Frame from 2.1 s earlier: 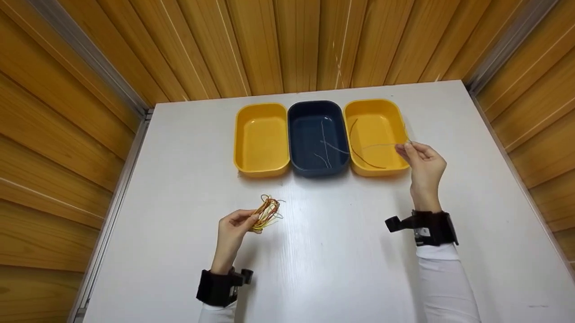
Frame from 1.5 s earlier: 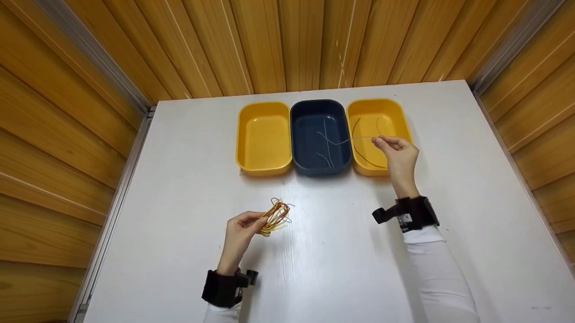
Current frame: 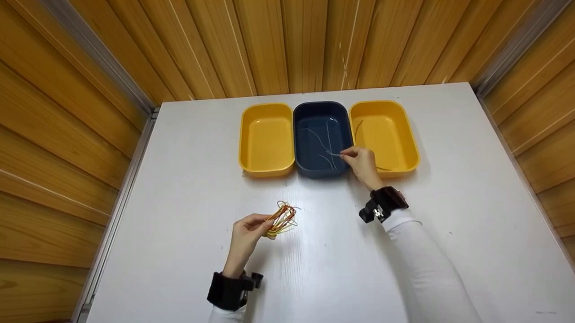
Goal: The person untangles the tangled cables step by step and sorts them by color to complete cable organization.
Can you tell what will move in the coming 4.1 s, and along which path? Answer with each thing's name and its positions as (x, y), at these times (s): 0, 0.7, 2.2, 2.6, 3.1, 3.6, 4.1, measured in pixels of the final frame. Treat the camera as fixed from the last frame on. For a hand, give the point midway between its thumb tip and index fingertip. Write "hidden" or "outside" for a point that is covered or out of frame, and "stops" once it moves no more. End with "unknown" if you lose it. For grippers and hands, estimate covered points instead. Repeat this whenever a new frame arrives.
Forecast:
tangled cable bundle: (282, 219) (283, 213) (308, 207) stops
left hand: (278, 222) (279, 217) (303, 211) stops
right hand: (346, 157) (346, 158) (338, 185) (329, 195) (324, 197) (331, 196) (348, 190)

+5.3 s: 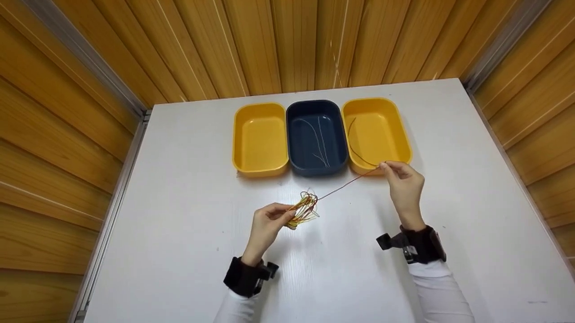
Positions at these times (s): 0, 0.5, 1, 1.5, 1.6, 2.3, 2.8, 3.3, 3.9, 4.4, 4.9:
tangled cable bundle: (304, 209) (297, 212) (290, 212) (270, 208) (270, 208) (275, 210) stops
red cable: (341, 187) (347, 186) (360, 181) (355, 177) (360, 174) (381, 150) (396, 141) (402, 140) (376, 147) (362, 157) (359, 156)
left hand: (299, 214) (294, 217) (284, 217) (266, 213) (266, 213) (270, 216) stops
right hand: (387, 167) (405, 157) (425, 151) (434, 154) (436, 154) (458, 153) (475, 155) (460, 158) (424, 158) (405, 157) (395, 160)

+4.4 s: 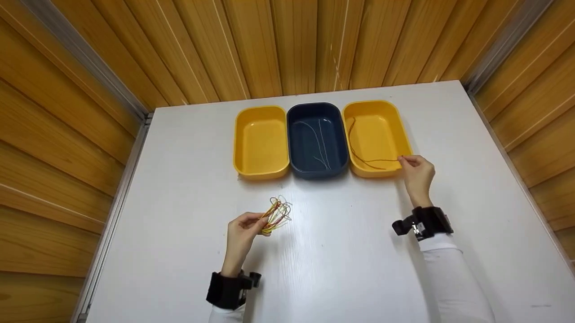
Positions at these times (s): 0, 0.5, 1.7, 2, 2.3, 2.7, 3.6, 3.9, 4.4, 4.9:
tangled cable bundle: (276, 215) (279, 216) (296, 208) (300, 206) (305, 205) (307, 205) (295, 208) (293, 210) (277, 213) (265, 210)
red cable: hidden hidden hidden hidden hidden hidden (318, 203) (324, 195) (340, 180) (377, 141)
left hand: (271, 220) (274, 221) (291, 214) (295, 211) (300, 209) (304, 209) (291, 213) (287, 214) (273, 217) (262, 215)
right hand: (406, 160) (396, 162) (353, 176) (336, 194) (323, 209) (317, 216) (351, 195) (364, 189) (404, 170) (418, 166)

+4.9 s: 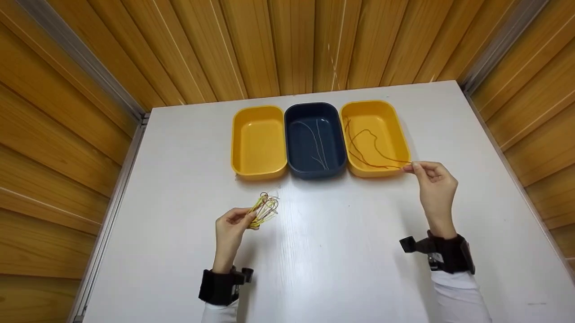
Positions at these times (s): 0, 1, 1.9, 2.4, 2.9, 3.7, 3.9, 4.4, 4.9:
tangled cable bundle: (263, 210) (274, 212) (275, 214) (275, 215) (275, 216) (281, 214) (286, 212) (296, 209) (303, 208)
red cable: (375, 141) (371, 127) (378, 128) (372, 136) (370, 138) stops
left hand: (260, 215) (270, 217) (270, 219) (270, 220) (270, 221) (276, 218) (280, 217) (290, 215) (297, 213)
right hand: (415, 166) (419, 147) (413, 148) (404, 160) (395, 165) (391, 166) (388, 165) (351, 188) (326, 205)

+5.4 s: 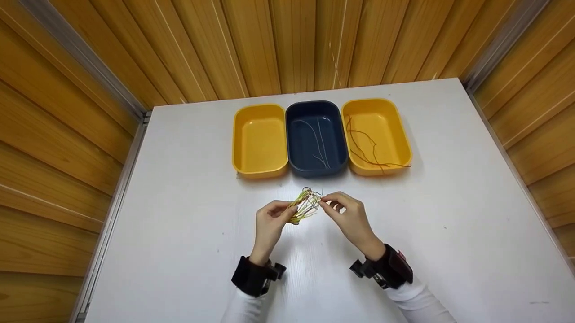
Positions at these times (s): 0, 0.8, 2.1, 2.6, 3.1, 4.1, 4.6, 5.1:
red cable: hidden (320, 203) (332, 196) (338, 196) (339, 196) (337, 199) (336, 201) (339, 196)
left hand: (300, 209) (304, 211) (300, 217) (305, 218) (305, 219) (307, 222) (308, 226) (310, 219)
right hand: (325, 205) (326, 207) (373, 183) (381, 179) (383, 177) (380, 177) (376, 178) (386, 178)

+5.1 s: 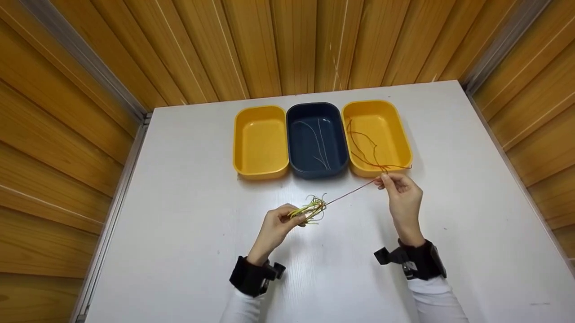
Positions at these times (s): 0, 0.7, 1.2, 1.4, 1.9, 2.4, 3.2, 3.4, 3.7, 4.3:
tangled cable bundle: (310, 210) (309, 209) (310, 216) (310, 215) (313, 218) (316, 218) (312, 213) (302, 215) (285, 212) (267, 210)
red cable: (341, 197) (341, 196) (342, 201) (342, 202) (345, 201) (349, 200) (347, 196) (360, 190) (374, 186) (406, 169)
left hand: (311, 221) (308, 218) (308, 226) (309, 225) (311, 234) (314, 236) (309, 227) (295, 227) (279, 226) (266, 222)
right hand: (387, 179) (387, 178) (386, 178) (385, 179) (387, 177) (390, 173) (393, 173) (415, 169) (438, 164) (451, 168)

